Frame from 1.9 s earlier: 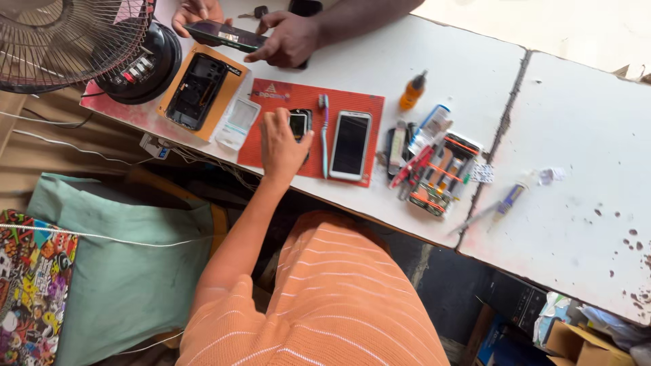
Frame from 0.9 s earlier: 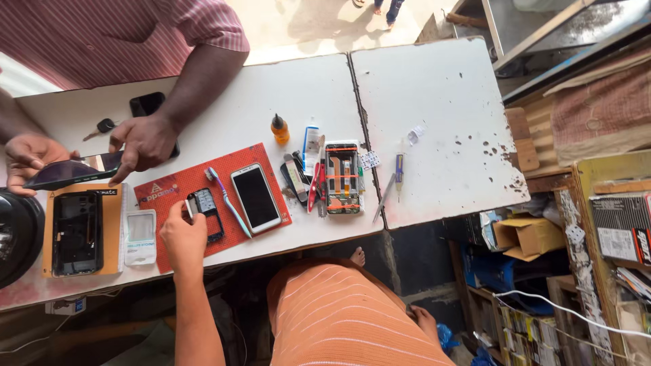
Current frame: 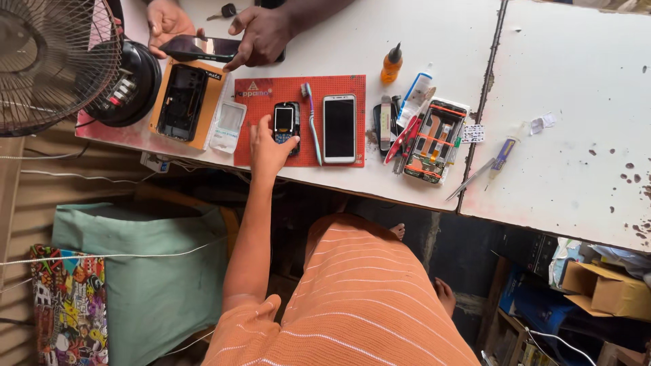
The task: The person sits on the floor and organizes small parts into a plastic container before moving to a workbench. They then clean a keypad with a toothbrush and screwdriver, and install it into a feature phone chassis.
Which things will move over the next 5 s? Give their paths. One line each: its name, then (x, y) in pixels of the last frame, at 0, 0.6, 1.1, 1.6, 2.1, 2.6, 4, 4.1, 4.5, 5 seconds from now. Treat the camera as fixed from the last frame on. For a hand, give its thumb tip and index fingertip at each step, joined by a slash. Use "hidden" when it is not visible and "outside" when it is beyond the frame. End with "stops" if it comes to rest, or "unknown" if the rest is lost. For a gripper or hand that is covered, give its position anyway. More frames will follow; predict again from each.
black feature phone body: (284, 126) (295, 130) (419, 189) (407, 197) (417, 191) (435, 206) stops
metal tweezers: (470, 180) (470, 180) (470, 180) (470, 180) (469, 227) (467, 276) (462, 276) (463, 275) (467, 278) (464, 274)
left hand: (299, 131)/(269, 106) (314, 143)/(295, 115) (414, 209)/(415, 171) (398, 213)/(402, 177) (408, 208)/(414, 168) (420, 224)/(432, 182) stops
right hand: (438, 256)/(434, 251) (437, 225)/(432, 214) (420, 215)/(433, 186) (455, 188)/(460, 176) (464, 225)/(472, 212) (446, 247)/(456, 245) (446, 245)/(450, 243) (445, 245)/(450, 244) (449, 246)/(455, 246) (448, 243)/(456, 243)

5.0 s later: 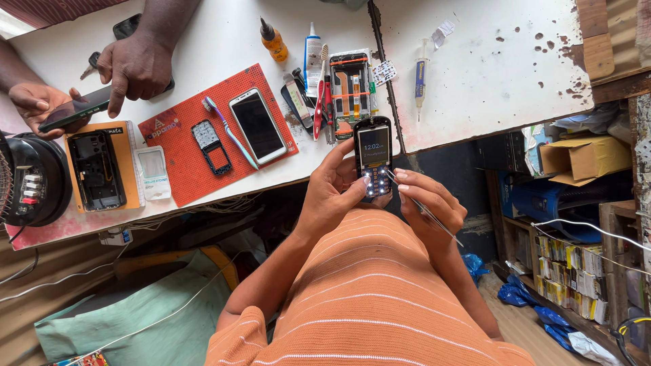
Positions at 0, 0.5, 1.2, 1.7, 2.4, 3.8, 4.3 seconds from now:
right hand: (398, 188)/(402, 185) (400, 187)/(403, 182) (396, 188)/(400, 182) (396, 195)/(397, 186) (396, 197)/(396, 189) (388, 192)/(391, 187) (389, 202)/(388, 202)

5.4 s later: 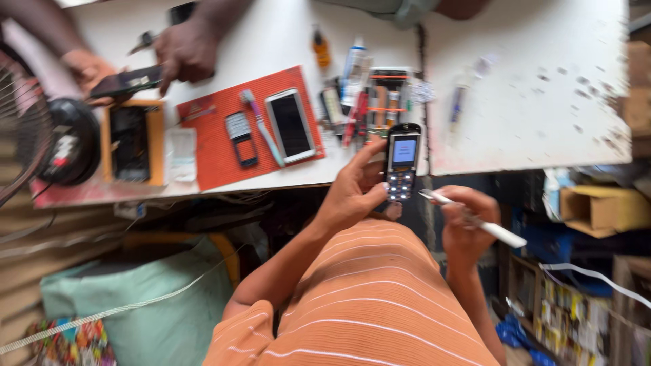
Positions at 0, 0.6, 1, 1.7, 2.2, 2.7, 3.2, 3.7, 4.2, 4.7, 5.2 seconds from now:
black feature phone body: (402, 163) (243, 146) (233, 135) stops
metal tweezers: (474, 220) (421, 154) (413, 136) (415, 143) stops
white keypad dome sheet: (421, 91) (421, 91) (421, 91) (421, 91) (424, 92) (436, 102) (433, 98) (441, 119) (316, 151) (287, 158) (377, 172)
orange squeeze bottle: (321, 51) (321, 51) (321, 51) (321, 51) (321, 51) (321, 51) (321, 51) (321, 51) (321, 51) (346, 67) (452, 232)
left hand: (384, 187)/(388, 142) (244, 153)/(239, 132) (246, 140)/(225, 115) (252, 140)/(216, 117) (250, 142)/(211, 128) (296, 148)/(283, 128) (423, 123)/(426, 79) (418, 115)/(421, 80) (320, 155)/(313, 144) (294, 163)/(281, 151) (377, 179)/(369, 160)
right hand: (444, 198)/(458, 188) (417, 166)/(428, 150) (415, 160)/(421, 147) (425, 156)/(428, 146) (416, 95)/(439, 68) (431, 99)/(444, 85) (428, 87)/(437, 74) (443, 113)/(456, 100) (349, 118)/(355, 99) (330, 79)/(339, 50) (431, 232)/(468, 223)

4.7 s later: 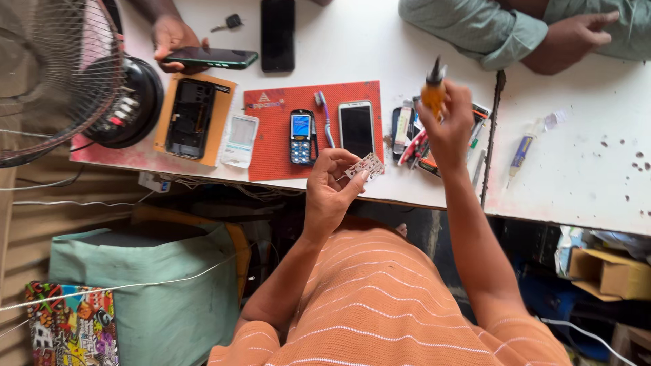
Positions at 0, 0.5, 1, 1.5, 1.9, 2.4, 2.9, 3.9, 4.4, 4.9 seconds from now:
white keypad dome sheet: (365, 168) (440, 202) (473, 222) (479, 223) (479, 218) (473, 220) (459, 224) (353, 205) (339, 204) (406, 196)
orange squeeze bottle: (433, 94) (505, 273) (514, 285) (523, 286) (522, 292) (563, 251) (574, 176) (567, 176) stops
purple and teal toothbrush: (328, 126) (328, 126) (328, 126) (328, 126) (328, 126) (328, 126) (328, 126) (328, 129) (330, 127) (462, 247)
left hand: (365, 174)/(355, 160) (439, 206)/(434, 186) (472, 225)/(469, 205) (478, 227)/(475, 208) (478, 223)/(474, 204) (472, 223)/(468, 204) (457, 229)/(452, 210) (353, 208)/(343, 196) (338, 208)/(331, 199) (403, 201)/(402, 195)
right hand: (415, 101)/(433, 76) (483, 268)/(525, 267) (492, 275)/(536, 282) (501, 277)/(544, 284) (500, 283)/(541, 290) (543, 244)/(584, 253) (549, 159)/(599, 154) (325, 138)/(335, 131) (321, 122)/(335, 121) (452, 244)/(461, 248)

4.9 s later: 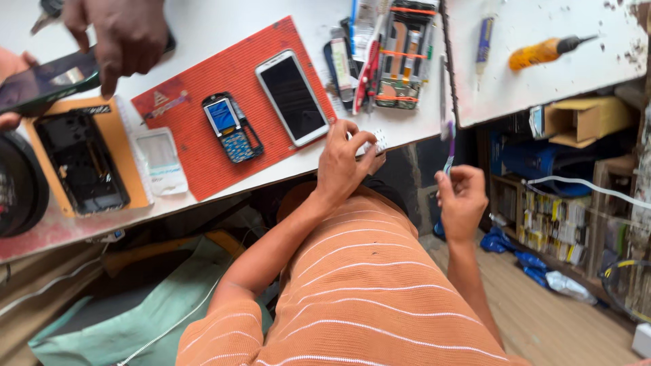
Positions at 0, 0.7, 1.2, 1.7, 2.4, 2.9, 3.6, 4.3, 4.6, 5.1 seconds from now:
purple and teal toothbrush: (448, 168) (396, 154) (404, 175) (398, 151) (405, 152) (409, 143) (399, 160) (406, 153) (403, 160) (408, 168)
left hand: (374, 149)/(370, 143) (377, 147)/(378, 136) stops
right hand: (438, 170)/(447, 170) (401, 177)/(400, 157) (402, 183)/(401, 160) (400, 173)/(400, 153) (402, 163)/(401, 143) (406, 159)/(405, 141) (400, 162)/(399, 145) (403, 162)/(404, 141) (403, 167)/(403, 148) (406, 179)/(407, 161)

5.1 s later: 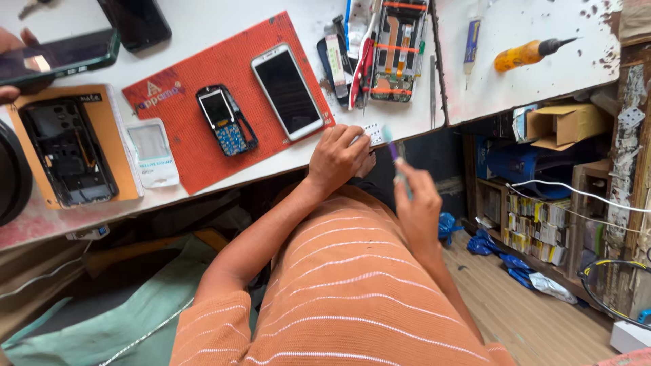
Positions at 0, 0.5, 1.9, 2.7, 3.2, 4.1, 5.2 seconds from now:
orange squeeze bottle: (525, 55) (525, 55) (525, 55) (528, 55) (429, 167) (413, 172) (469, 61)
purple and teal toothbrush: (399, 165) (402, 164) (404, 147) (430, 69) stops
right hand: (397, 176)/(398, 158) (400, 178)/(401, 160) (403, 161)/(405, 143) (519, 6)/outside (416, 163)/(439, 152) (402, 173)/(420, 164) (460, 59)/(504, 43)

